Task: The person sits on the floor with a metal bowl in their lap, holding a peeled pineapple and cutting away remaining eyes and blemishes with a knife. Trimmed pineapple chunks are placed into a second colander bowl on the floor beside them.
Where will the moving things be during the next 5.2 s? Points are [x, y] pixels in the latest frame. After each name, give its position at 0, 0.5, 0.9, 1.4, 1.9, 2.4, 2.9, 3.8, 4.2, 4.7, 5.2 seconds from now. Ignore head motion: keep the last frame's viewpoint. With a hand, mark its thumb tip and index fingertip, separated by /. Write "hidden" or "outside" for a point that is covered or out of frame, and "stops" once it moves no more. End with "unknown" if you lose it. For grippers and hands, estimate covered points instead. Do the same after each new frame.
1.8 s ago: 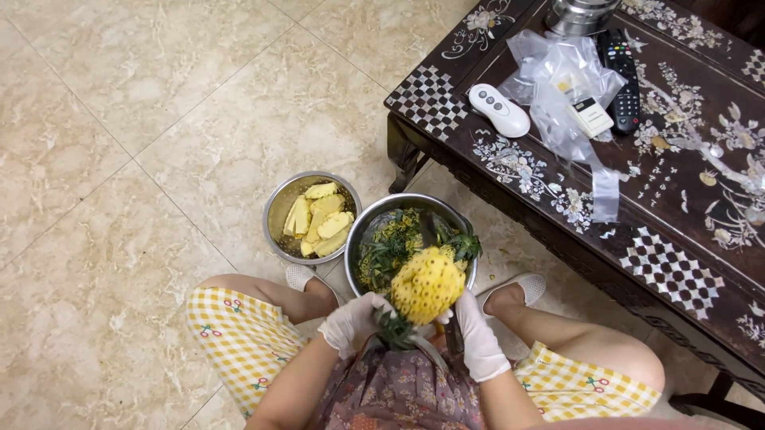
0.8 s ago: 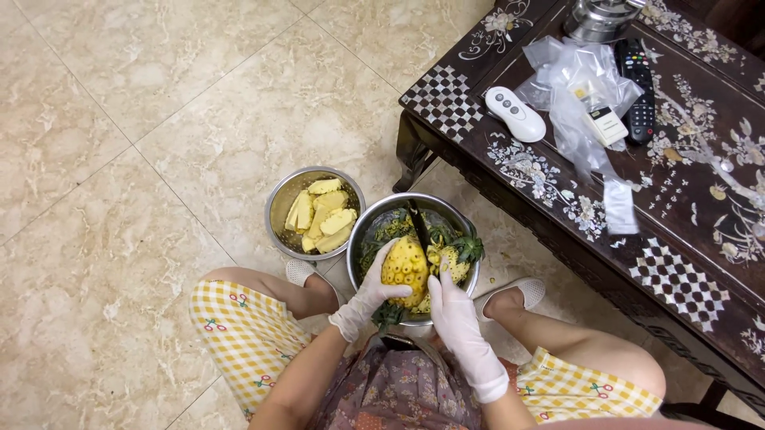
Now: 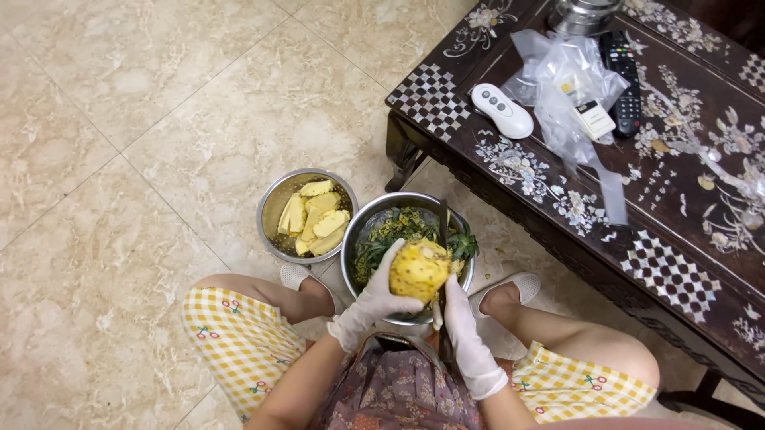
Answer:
peeled pineapple with leafy crown: [420, 270] [396, 269] [388, 270] [394, 272] [419, 274] [395, 272] [447, 294] [404, 287] [407, 302] [402, 298] [401, 300]
dark-bladed knife: [443, 236] [420, 272] [417, 276] [435, 281] [437, 239] [425, 265] [454, 338] [421, 293] [400, 249] [420, 271] [421, 288]
left hand: [419, 302]/[406, 241] [390, 273]/[396, 241] [381, 270]/[395, 239] [380, 266]/[398, 250] [405, 270]/[414, 240] [385, 263]/[402, 245] [432, 284]/[448, 249] [396, 273]/[405, 246] [408, 285]/[424, 277] [399, 274]/[419, 282] [403, 284]/[408, 268]
right hand: [454, 273]/[429, 288] [433, 321]/[447, 286] [433, 322]/[441, 289] [441, 297]/[437, 278] [453, 271]/[429, 290] [439, 314]/[446, 284] [452, 281]/[427, 285] [451, 336]/[456, 297] [430, 286]/[441, 281] [442, 294]/[439, 277] [452, 317]/[453, 296]

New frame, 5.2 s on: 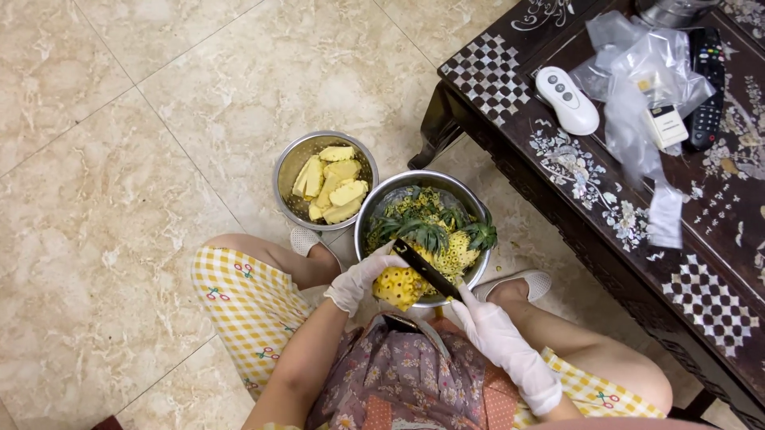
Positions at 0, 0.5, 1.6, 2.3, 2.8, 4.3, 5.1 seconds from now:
dark-bladed knife: [427, 271] [425, 269] [422, 254] [423, 259] [418, 261] [418, 250] [452, 271]
left hand: [407, 264]/[413, 247] [410, 265]/[410, 243] [402, 258]/[417, 263] [418, 278]/[424, 254] [418, 275]/[419, 252] [407, 266]/[425, 267] [396, 245]/[422, 255]
right hand: [455, 305]/[459, 283] [455, 303]/[457, 278] [453, 290]/[455, 266] [450, 289]/[458, 266] [451, 291]/[459, 269] [451, 287]/[454, 270] [460, 280]/[450, 278]

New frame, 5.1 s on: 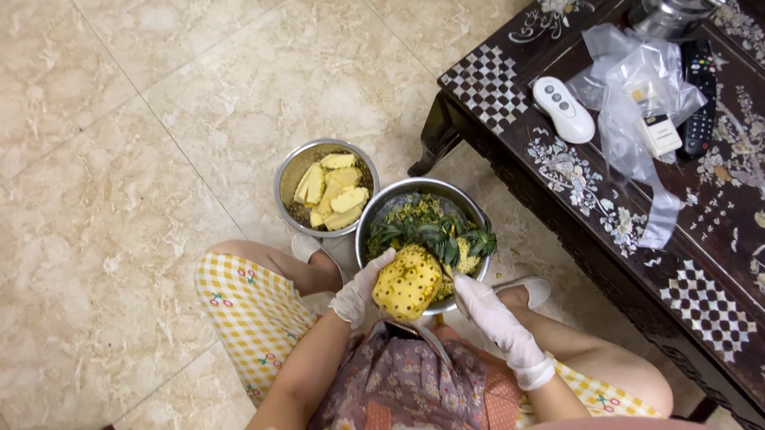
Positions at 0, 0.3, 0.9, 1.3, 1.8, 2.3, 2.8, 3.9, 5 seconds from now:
peeled pineapple with leafy crown: [408, 283] [406, 280] [405, 286] [409, 290] [411, 297] [412, 301] [414, 301] [451, 264] [418, 238]
dark-bladed knife: [449, 277] [424, 270] [414, 252] [422, 267] [422, 257] [424, 266] [424, 258] [486, 252] [420, 238]
left hand: [393, 252]/[420, 262] [399, 264]/[408, 244] [401, 267]/[421, 262] [412, 276]/[413, 254] [423, 292]/[420, 262] [418, 285]/[430, 262] [422, 286]/[432, 267] [421, 246]/[424, 255] [417, 269]/[415, 256]
right hand: [457, 286]/[447, 285] [459, 314]/[464, 282] [445, 283]/[444, 272] [454, 303]/[465, 279] [438, 277]/[444, 291] [452, 299]/[454, 289] [444, 285]/[452, 293] [482, 253]/[467, 262] [437, 283]/[452, 252]

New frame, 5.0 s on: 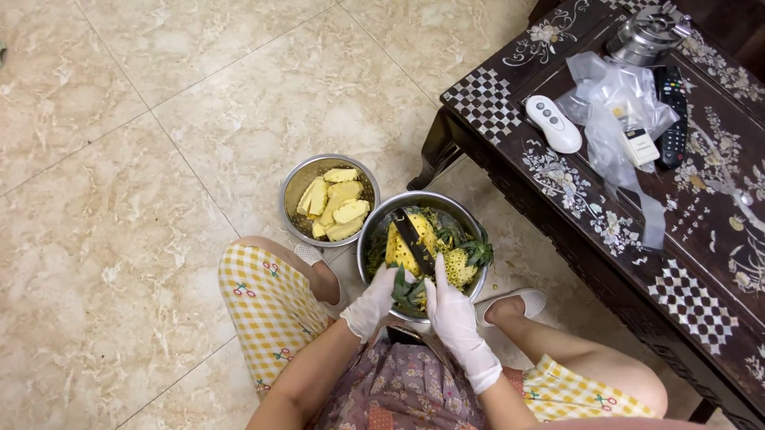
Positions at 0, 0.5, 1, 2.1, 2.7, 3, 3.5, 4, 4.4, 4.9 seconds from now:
peeled pineapple with leafy crown: [410, 245] [411, 251] [414, 248] [419, 261] [412, 248] [414, 257] [414, 252] [413, 256] [423, 266] [441, 269]
dark-bladed knife: [414, 241] [428, 234] [420, 251] [441, 236] [412, 269] [424, 246] [413, 242] [422, 229] [452, 250] [451, 235]
left hand: [409, 274]/[407, 263] [409, 282]/[408, 264] [406, 277]/[397, 259] [415, 296]/[394, 255] [408, 281]/[386, 252] [413, 289]/[385, 253] [410, 283]/[381, 250] [412, 287]/[383, 252] [412, 298]/[394, 258] [416, 289]/[443, 289]
right hand: [428, 284]/[443, 255] [438, 274]/[453, 249] [433, 294]/[451, 263] [444, 274]/[462, 248] [430, 316]/[446, 285] [431, 286]/[448, 261] [426, 287]/[444, 259] [430, 272]/[449, 251] [453, 261]/[462, 252] [473, 261]/[450, 265]

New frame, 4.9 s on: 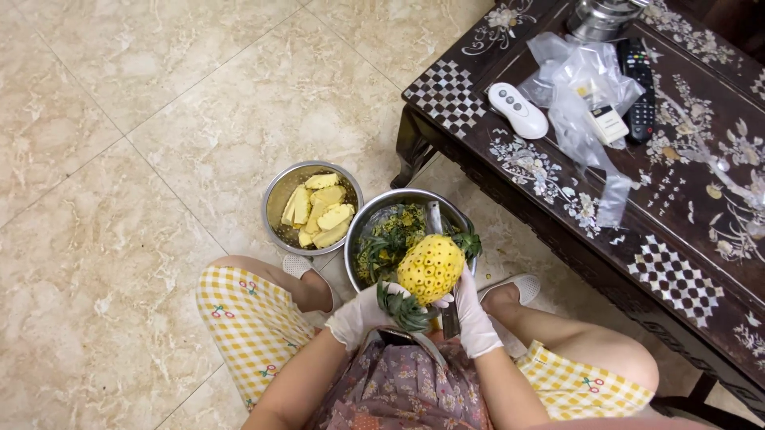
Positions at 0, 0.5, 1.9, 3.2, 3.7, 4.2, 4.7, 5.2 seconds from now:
peeled pineapple with leafy crown: [430, 269] [407, 257] [400, 248] [409, 264] [403, 255] [410, 264] [402, 256] [398, 256]
dark-bladed knife: [438, 233] [429, 228] [393, 256] [434, 232] [403, 235] [437, 236] [420, 230] [418, 235]
left hand: [405, 293]/[435, 289] [414, 294]/[397, 262] [406, 281]/[389, 258] [407, 294]/[401, 270] [400, 284]/[400, 263] [400, 291]/[413, 272] [391, 279]/[401, 278] [381, 282]/[391, 282]
right hand: [462, 256]/[440, 263] [432, 273]/[447, 250] [414, 302]/[427, 268] [436, 260]/[447, 246] [418, 281]/[434, 255] [442, 268]/[446, 254] [429, 273]/[444, 251] [427, 267]/[437, 250]

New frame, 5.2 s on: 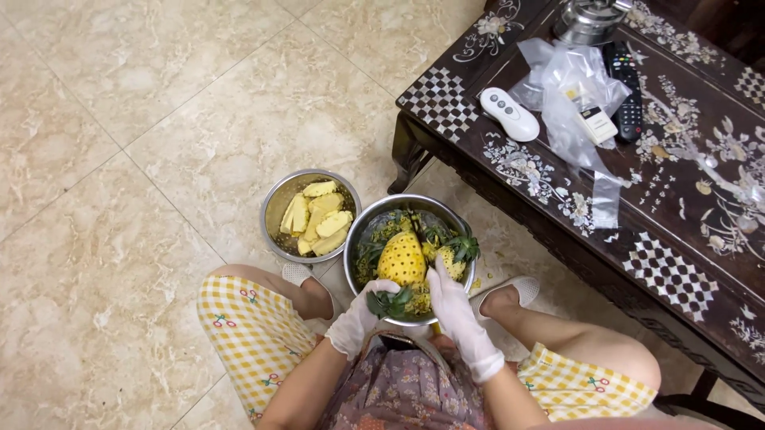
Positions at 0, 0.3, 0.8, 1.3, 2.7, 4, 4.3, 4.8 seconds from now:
peeled pineapple with leafy crown: [402, 260] [406, 262] [424, 272] [402, 252] [438, 279] [414, 267] [410, 265] [406, 259]
dark-bladed knife: [422, 239] [435, 256] [455, 253] [405, 274] [447, 269] [458, 251] [462, 254] [431, 290]
left hand: [386, 287]/[395, 286] [392, 287]/[405, 285] [414, 301]/[423, 273] [405, 288]/[406, 271] [394, 294]/[430, 245] [390, 241]/[391, 234] [372, 236]/[390, 231] [371, 232]/[391, 233]
right hand: [431, 270]/[440, 253] [439, 272]/[443, 262] [464, 259]/[443, 277] [426, 321]/[440, 286] [468, 256]/[433, 271] [440, 263]/[464, 251] [455, 283]/[450, 277] [450, 333]/[444, 305]

